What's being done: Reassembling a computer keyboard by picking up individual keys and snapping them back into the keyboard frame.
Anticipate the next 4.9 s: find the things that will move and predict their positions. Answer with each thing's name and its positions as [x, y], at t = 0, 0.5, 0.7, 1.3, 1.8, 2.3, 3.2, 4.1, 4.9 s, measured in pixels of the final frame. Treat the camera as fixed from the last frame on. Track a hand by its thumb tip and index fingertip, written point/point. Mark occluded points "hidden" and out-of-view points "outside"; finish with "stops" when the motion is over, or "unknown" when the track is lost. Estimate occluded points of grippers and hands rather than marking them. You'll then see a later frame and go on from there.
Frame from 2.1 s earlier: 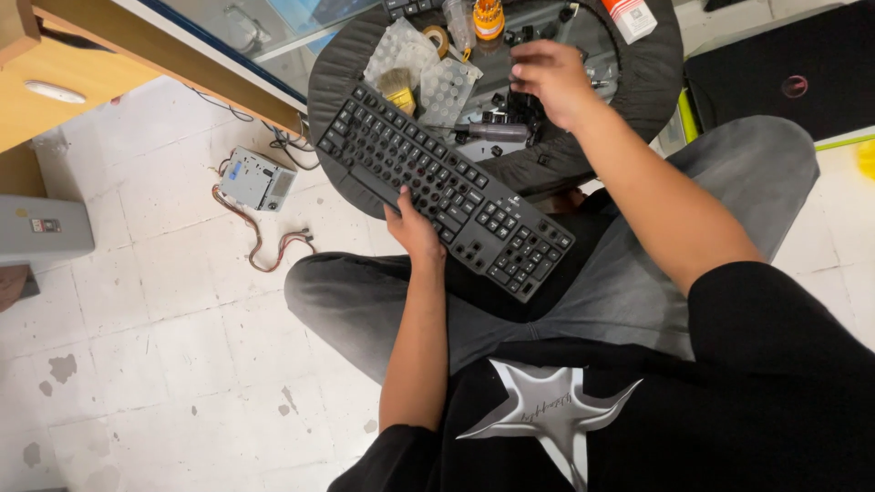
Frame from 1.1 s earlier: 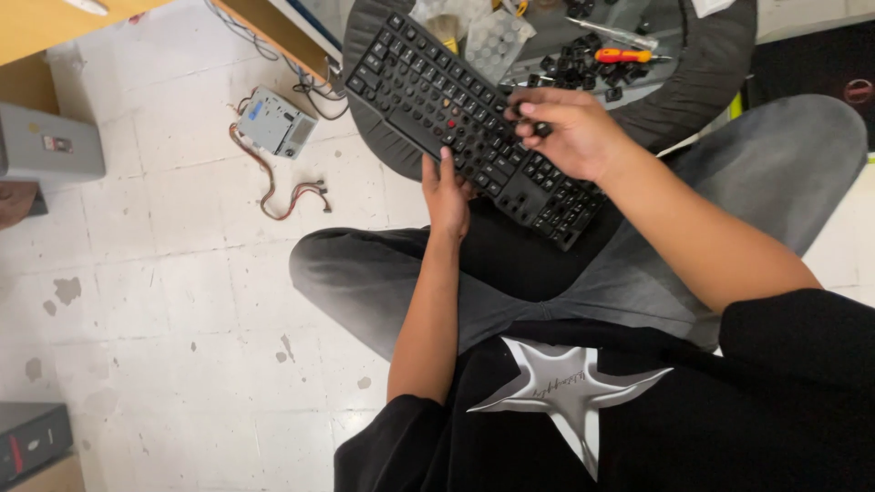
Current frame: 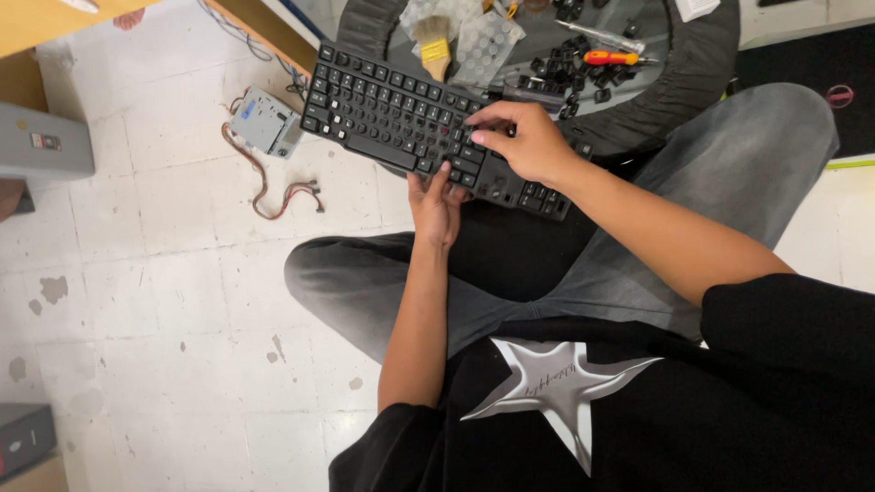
black computer keyboard: [446, 134] [444, 105] [446, 104] [444, 103] [449, 101] [445, 104] [439, 115] [429, 121] [478, 107]
black keycap: [469, 131] [450, 144] [450, 143] [449, 148] [455, 151] [451, 147] [448, 149] [456, 135] [500, 159]
left hand: [449, 167]/[427, 155] [450, 152]/[427, 139] [453, 151]/[428, 136] [451, 156]/[429, 140] [453, 153]/[432, 136] [458, 157]/[442, 147] [453, 160]/[431, 143] [427, 160]/[411, 185] [463, 154]/[455, 134]
right hand: [474, 131]/[467, 116] [452, 143]/[451, 138] [450, 144]/[451, 140] [451, 147]/[450, 146] [455, 144]/[456, 146] [455, 149]/[458, 148] [448, 154]/[451, 147] [459, 138]/[471, 125] [498, 149]/[500, 165]

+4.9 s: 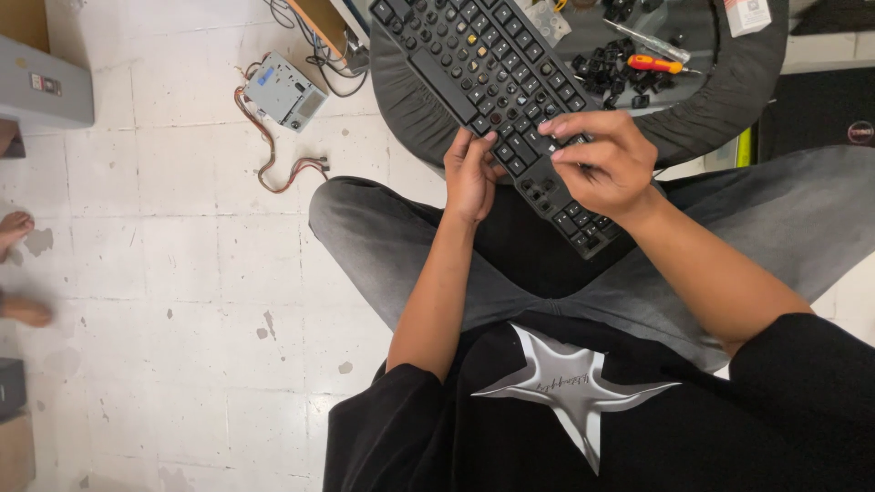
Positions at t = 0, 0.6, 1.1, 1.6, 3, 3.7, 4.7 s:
black computer keyboard: [509, 98] [504, 79] [497, 82] [493, 96] [492, 95] [483, 105] [466, 112]
black keycap: [551, 146] [524, 125] [507, 142] [484, 153] [480, 158] hidden hidden
left hand: [488, 145]/[481, 124] [492, 132]/[481, 152] [498, 150]/[486, 123] [488, 155]/[470, 127] [473, 150]/[462, 134] [442, 147]/[438, 138] [414, 126]/[412, 140]
right hand: [549, 136]/[551, 152] [531, 124]/[520, 113] [516, 129]/[503, 130] [492, 152]/[486, 135] [489, 155]/[492, 137] [560, 107]/[558, 84] [626, 49]/[626, 42]

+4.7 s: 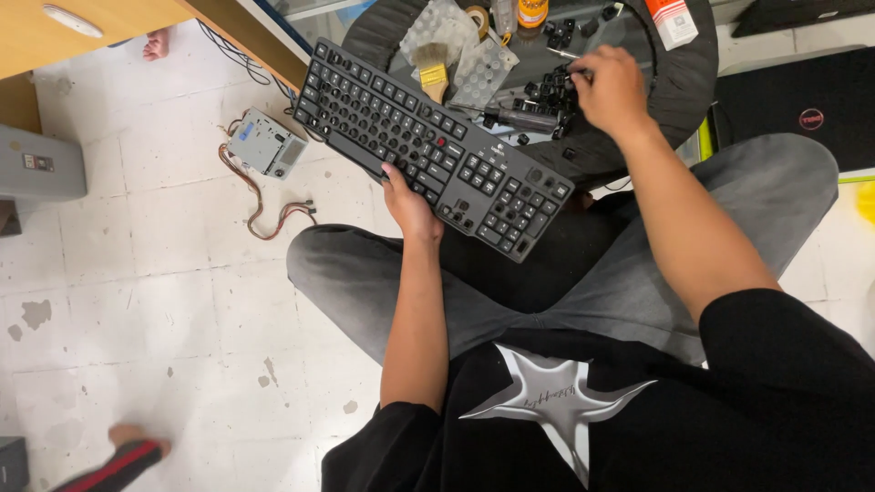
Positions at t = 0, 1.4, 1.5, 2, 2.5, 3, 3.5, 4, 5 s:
black computer keyboard: [432, 148] [415, 173] [417, 171] [423, 166] [436, 158] [444, 139] [462, 125] [502, 120] [393, 155]
black keycap: hidden hidden hidden hidden [543, 66] [554, 71] [550, 94] [568, 86] [475, 181]
left hand: [382, 167]/[386, 179] [369, 196]/[376, 197] [370, 193]/[377, 197] [374, 190]/[381, 190] [390, 174]/[392, 181] [414, 152]/[402, 169] [439, 136]/[410, 159] [480, 130]/[449, 134] [366, 175]/[366, 165]
right hand: [575, 74]/[573, 67] [549, 51]/[547, 37] [547, 52]/[543, 38] [545, 64]/[538, 42] [538, 70]/[540, 52] [549, 81]/[548, 62] [550, 108]/[555, 80] [569, 97]/[574, 75] [478, 181]/[470, 171]

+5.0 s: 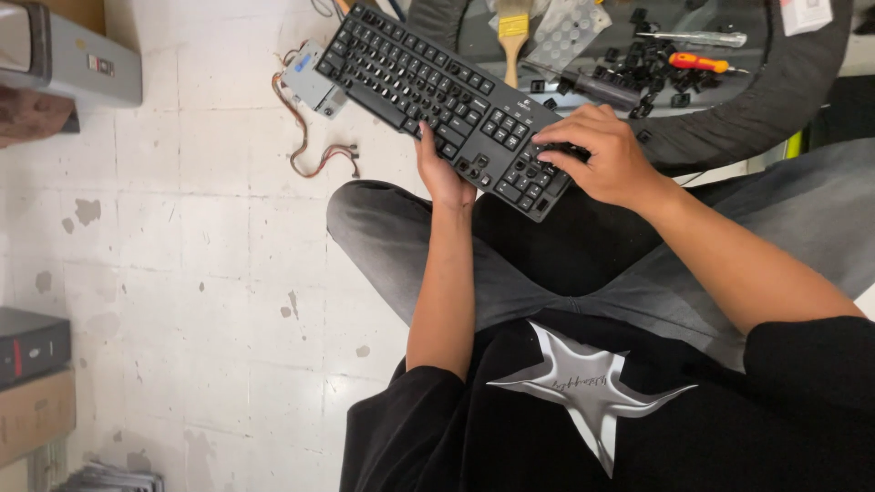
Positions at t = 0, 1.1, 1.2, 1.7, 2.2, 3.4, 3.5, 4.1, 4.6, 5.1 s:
black computer keyboard: [451, 109] [479, 117] [468, 114] [472, 111] [481, 105] [496, 109] [495, 109] [496, 115] [489, 122] [495, 132]
black keycap: [537, 149] [484, 180] [482, 175] [491, 164] [499, 161] [500, 164] [499, 167] [500, 171] [490, 182] [488, 178]
left hand: [421, 126]/[421, 116] [428, 137]/[474, 122] [426, 132]/[472, 116] [428, 130]/[456, 105] [445, 122]/[478, 104] [476, 130]/[472, 125] [475, 130]/[472, 126] [457, 121]/[490, 104] [450, 141]/[471, 132] [476, 137]/[459, 120]
right hand: [541, 150]/[535, 138] [487, 180]/[481, 176] [488, 176]/[480, 171] [499, 162]/[488, 159] [503, 163]/[497, 159] [502, 165]/[502, 165] [501, 165]/[501, 166] [501, 174]/[506, 173] [493, 184]/[496, 184] [491, 182]/[495, 180]

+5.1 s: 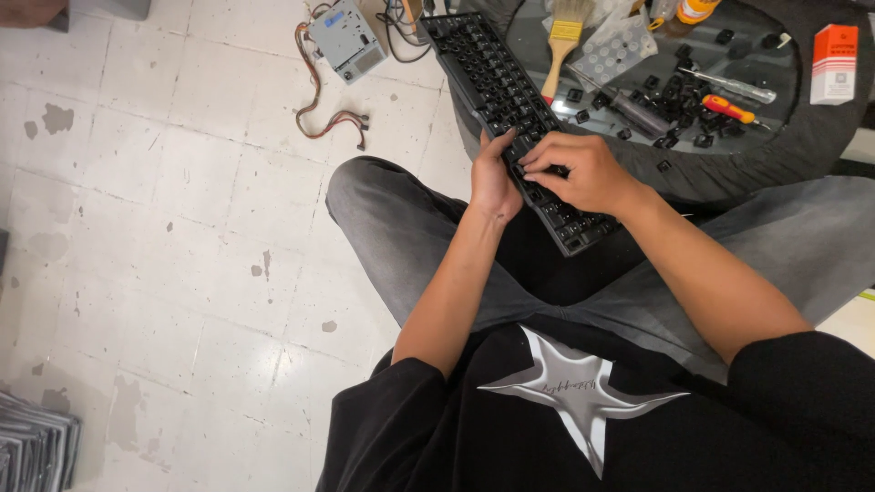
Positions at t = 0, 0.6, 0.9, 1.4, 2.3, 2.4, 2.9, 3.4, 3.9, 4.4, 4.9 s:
black computer keyboard: [525, 131] [568, 108] [571, 103] [617, 72] [682, 76] [646, 66] [497, 24] [466, 23] [463, 32] stops
black keycap: [521, 169] [536, 160] [546, 149] hidden hidden hidden hidden hidden hidden hidden hidden
left hand: [507, 131]/[491, 112] [532, 153]/[525, 101] [535, 149]/[526, 97] [569, 132]/[557, 70] [616, 151]/[608, 106] [599, 147]/[591, 102] [544, 113]/[499, 118] [524, 127]/[486, 131] [521, 128]/[485, 134] [521, 133]/[485, 137] [523, 136]/[488, 142]
right hand: [523, 174]/[528, 173] [540, 158]/[540, 159] [553, 148]/[549, 145] [631, 118]/[636, 102] [721, 93]/[718, 79] [773, 66]/[752, 66] [751, 64]/[758, 49] [718, 33]/[718, 21] [738, 78]/[748, 63] [703, 43]/[712, 26] [710, 30]/[707, 24]

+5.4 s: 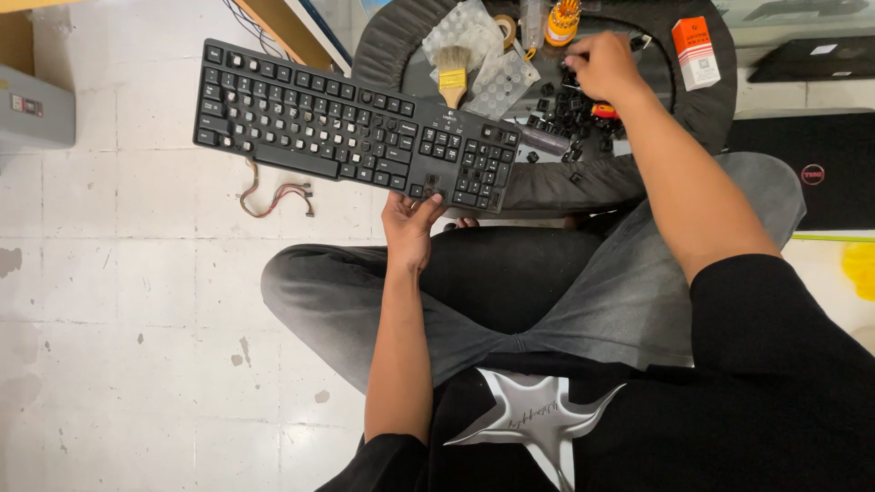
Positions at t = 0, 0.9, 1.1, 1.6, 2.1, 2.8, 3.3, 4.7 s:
black computer keyboard: [357, 128] [357, 127] [359, 130] [353, 130] [322, 148] stops
left hand: [438, 196]/[411, 205] [436, 194]/[404, 209] [436, 194]/[412, 201] [433, 193]/[410, 197] [408, 196]/[380, 212] [404, 197]/[377, 215] [406, 197]/[380, 214] [409, 197]/[384, 210]
right hand: [567, 58]/[568, 50] [574, 53]/[573, 51] [571, 59]/[570, 59] [542, 95]/[549, 72] [541, 98]/[541, 93] [529, 113]/[522, 98] [536, 95]/[531, 87] [535, 98]/[536, 78]

